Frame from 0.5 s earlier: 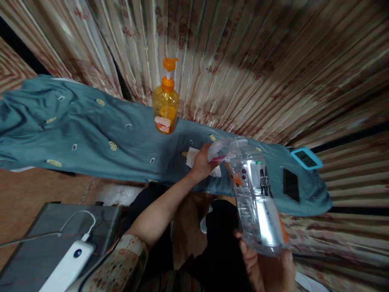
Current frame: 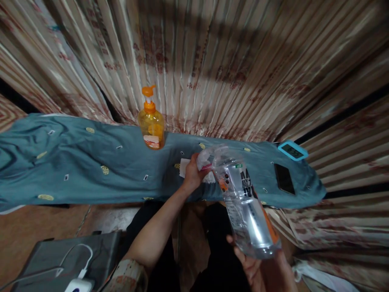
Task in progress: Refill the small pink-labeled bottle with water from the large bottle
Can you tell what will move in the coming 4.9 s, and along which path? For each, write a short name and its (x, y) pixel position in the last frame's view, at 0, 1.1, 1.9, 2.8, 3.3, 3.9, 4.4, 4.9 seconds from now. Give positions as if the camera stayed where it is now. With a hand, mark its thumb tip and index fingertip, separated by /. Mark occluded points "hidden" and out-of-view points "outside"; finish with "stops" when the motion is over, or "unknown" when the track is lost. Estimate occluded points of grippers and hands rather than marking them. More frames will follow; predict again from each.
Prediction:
right hand: (280, 243)/(256, 223) (272, 248)/(249, 217) (267, 247)/(247, 219) (270, 251)/(251, 224) (267, 252)/(249, 224) (267, 251)/(250, 226) (266, 249)/(245, 223) (265, 249)/(245, 223)

